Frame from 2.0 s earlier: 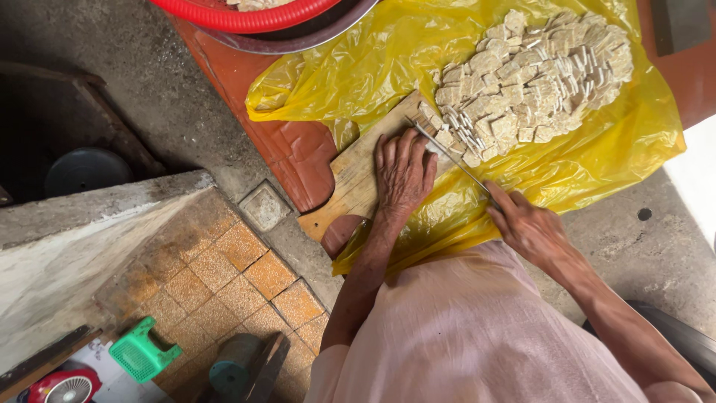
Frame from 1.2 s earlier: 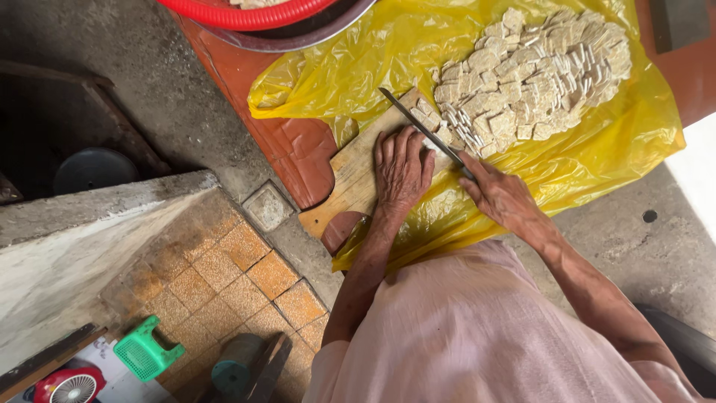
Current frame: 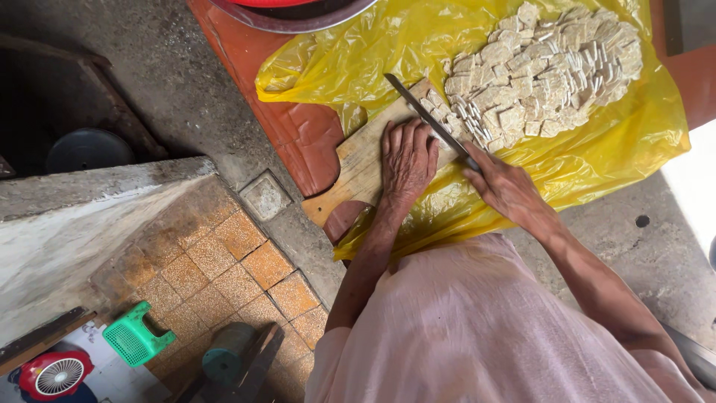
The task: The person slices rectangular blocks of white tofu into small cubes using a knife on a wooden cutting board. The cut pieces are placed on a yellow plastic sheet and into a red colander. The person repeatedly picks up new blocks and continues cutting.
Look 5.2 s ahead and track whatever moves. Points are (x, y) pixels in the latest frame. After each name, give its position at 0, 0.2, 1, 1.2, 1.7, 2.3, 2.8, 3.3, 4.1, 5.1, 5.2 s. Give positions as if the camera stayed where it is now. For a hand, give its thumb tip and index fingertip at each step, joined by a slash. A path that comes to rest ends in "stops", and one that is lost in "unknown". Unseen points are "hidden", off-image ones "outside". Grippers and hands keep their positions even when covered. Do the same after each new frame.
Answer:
long kitchen knife: (436, 125) (452, 144) (448, 141) (446, 141) (453, 136) (522, 62) (473, 109) (472, 111) (461, 112) (436, 160) (443, 174)
wooden cutting board: (369, 160) (369, 160) (369, 160) (369, 160) (369, 160) (407, 144) (403, 145) (407, 148) (378, 151) stops
left hand: (437, 143)/(427, 125) (438, 143)/(428, 129) (436, 142)/(427, 130) (436, 142)/(428, 129) (407, 126)/(409, 122) (375, 136)/(363, 115) (368, 137)/(354, 117) (374, 132)/(360, 107) (408, 244)/(413, 225) outside outside
right hand: (466, 173)/(466, 140) (485, 195)/(485, 161) (481, 194)/(479, 161) (479, 193)/(477, 160) (478, 184)/(475, 156) (527, 125)/(543, 91) (489, 170)/(493, 139) (477, 170)/(488, 141) (466, 171)/(479, 144) (468, 195)/(460, 169) (466, 201)/(454, 178)

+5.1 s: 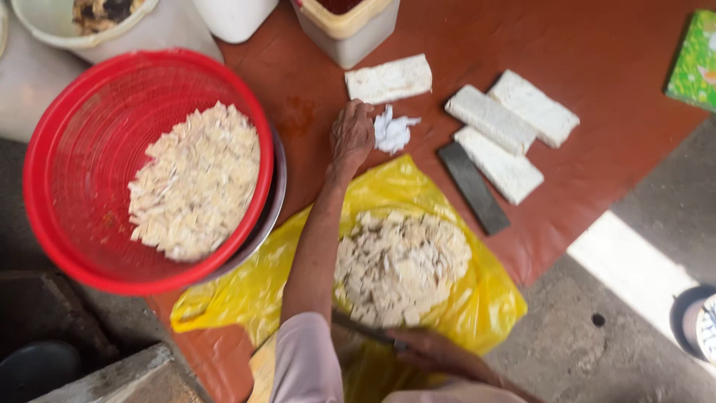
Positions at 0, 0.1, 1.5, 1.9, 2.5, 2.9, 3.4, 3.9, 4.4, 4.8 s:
long kitchen knife: (364, 329) (373, 341) (374, 259) (383, 250) (379, 255) (378, 258) (357, 282) (348, 289) (373, 291) (370, 294)
wooden cutting board: (264, 367) (264, 367) (264, 367) (264, 367) (264, 367) (289, 371) (303, 357) (302, 356) (309, 351) (301, 356)
white tofu block: (388, 79) (391, 80) (320, 328) (328, 321) (323, 332) (329, 347) (323, 354) (313, 368) (313, 368) (331, 355)
left hand: (371, 114)/(372, 104) (377, 89)/(377, 73) (324, 339)/(302, 320) (334, 334)/(332, 309) (336, 302)/(306, 277) (336, 310)/(311, 291) (315, 338)/(300, 323) (275, 390)/(259, 359) (273, 355)/(271, 326) (339, 356)/(322, 327)
right hand: (399, 359)/(387, 333) (399, 365)/(384, 343) (402, 303)/(401, 278) (406, 296)/(408, 270) (407, 301)/(401, 276) (407, 308)/(401, 282) (399, 323)/(390, 294) (396, 318)/(382, 291) (417, 328)/(404, 302) (416, 328)/(403, 300)

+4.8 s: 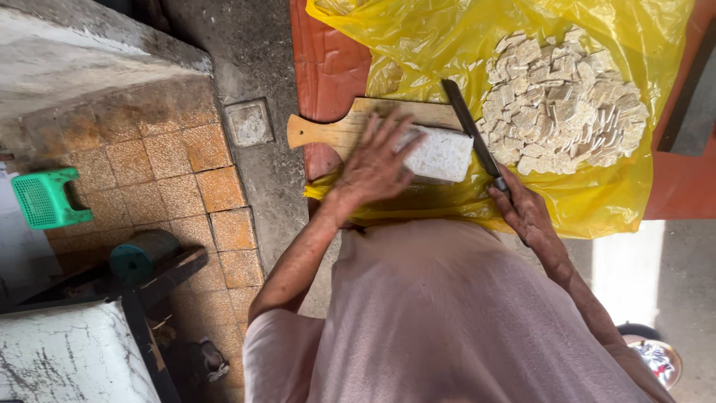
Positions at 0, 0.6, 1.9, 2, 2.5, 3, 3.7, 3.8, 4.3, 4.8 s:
long kitchen knife: (473, 134) (451, 140) (424, 163) (426, 160) (427, 157) (423, 149) (411, 143) (409, 153) (413, 168) (415, 175)
white tofu block: (423, 152) (404, 155) (410, 162) (409, 162) (407, 157) (401, 149) (401, 146) (401, 146) (407, 153) (409, 158)
left hand: (405, 165)/(416, 127) (371, 154)/(372, 118) (407, 113)/(402, 92) (407, 111)/(401, 89) (404, 109)/(402, 86) (353, 146)/(345, 139) (343, 137)/(340, 132) (335, 121)/(334, 115) (390, 108)/(386, 94) (398, 113)/(393, 86)
right hand: (493, 191)/(499, 162) (494, 187)/(489, 154) (476, 176)/(454, 158) (472, 175)/(452, 157) (478, 183)/(457, 162) (480, 187)/(463, 156) (469, 181)/(456, 155) (472, 189)/(458, 163) (464, 198)/(450, 173) (460, 198)/(444, 174)

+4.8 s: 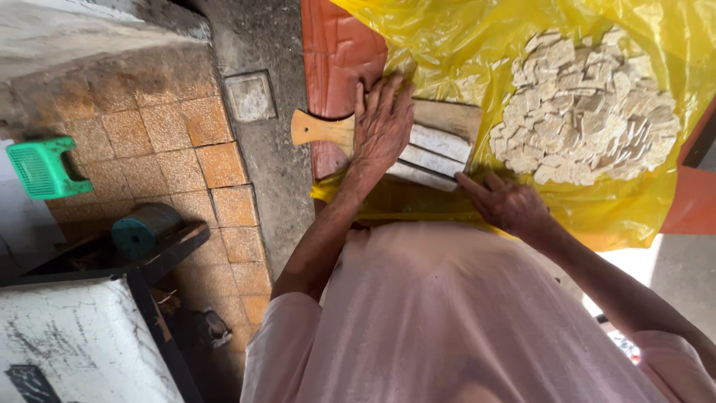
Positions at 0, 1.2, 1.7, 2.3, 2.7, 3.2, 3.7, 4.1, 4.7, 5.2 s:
long kitchen knife: (426, 170) (414, 152) (480, 110) (482, 151) (472, 169) (465, 189) (461, 161) (459, 147) (455, 151) (455, 191)
white tofu block: (422, 154) (412, 140) (415, 141) (420, 146) (418, 148) (416, 151) (409, 155) stops
left hand: (412, 105)/(408, 76) (363, 144)/(353, 133) (410, 168)/(413, 127) (428, 174)/(453, 126) (433, 177)/(463, 136) (430, 172)/(458, 139) (426, 173)/(449, 141) (424, 177)/(448, 144) stops
right hand: (471, 197)/(457, 172) (462, 184)/(448, 157) (498, 181)/(509, 150) (470, 214)/(492, 191) (456, 232)/(477, 211) (454, 252)/(474, 231) (455, 228)/(474, 204) (450, 207)/(469, 184) (448, 215)/(465, 191) (450, 250)/(469, 225)

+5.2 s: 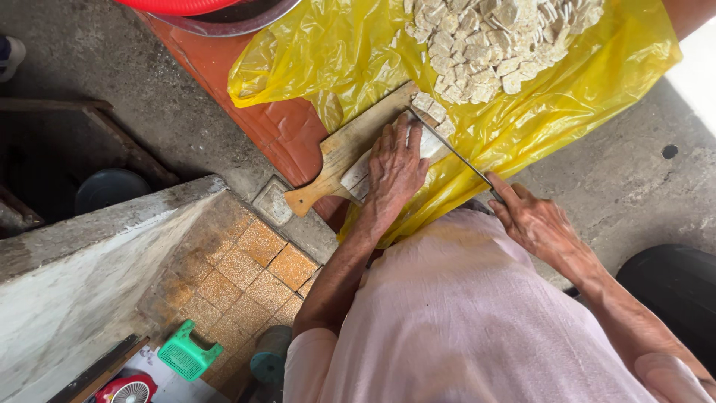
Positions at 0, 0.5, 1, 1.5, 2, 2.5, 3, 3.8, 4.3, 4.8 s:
long kitchen knife: (454, 151) (439, 135) (419, 115) (454, 144) (416, 115) (444, 140) (451, 150) (445, 91) (437, 98) (428, 89)
white tofu block: (393, 158) (393, 156) (393, 153) (396, 152) (394, 152) (393, 155) (392, 155) (390, 154) (389, 151) (396, 139)
left hand: (426, 161)/(415, 124) (425, 159)/(411, 121) (427, 159)/(411, 119) (422, 158)/(409, 118) (424, 158)/(408, 117) (424, 160)/(408, 119) (425, 158)/(406, 119) (418, 166)/(402, 118) (417, 162)/(400, 116) (427, 150)/(406, 98)
right hand: (490, 202)/(490, 169) (482, 186)/(480, 154) (455, 163)/(452, 130) (496, 196)/(493, 165) (457, 164)/(454, 133) (483, 193)/(482, 162) (495, 202)/(491, 169) (478, 148)/(478, 120) (468, 150)/(469, 118) (462, 141)/(462, 110)

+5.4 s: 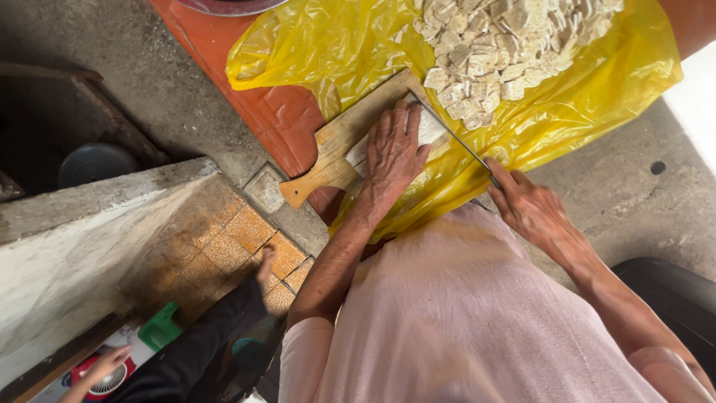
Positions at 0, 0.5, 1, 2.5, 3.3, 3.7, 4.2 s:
long kitchen knife: (455, 137) (455, 140) (432, 109) (453, 144) (511, 50) (446, 147) (417, 113)
left hand: (428, 149)/(415, 105) (428, 148)/(413, 108) (426, 146)/(411, 106) (429, 146)/(409, 111) (419, 148)/(403, 104) (416, 152)/(401, 113) (410, 152)/(394, 111)
right hand: (489, 189)/(490, 157) (493, 194)/(493, 161) (466, 161)/(466, 126) (491, 196)/(488, 160) (530, 119)/(533, 88) (487, 204)/(486, 170) (450, 159)/(447, 124)

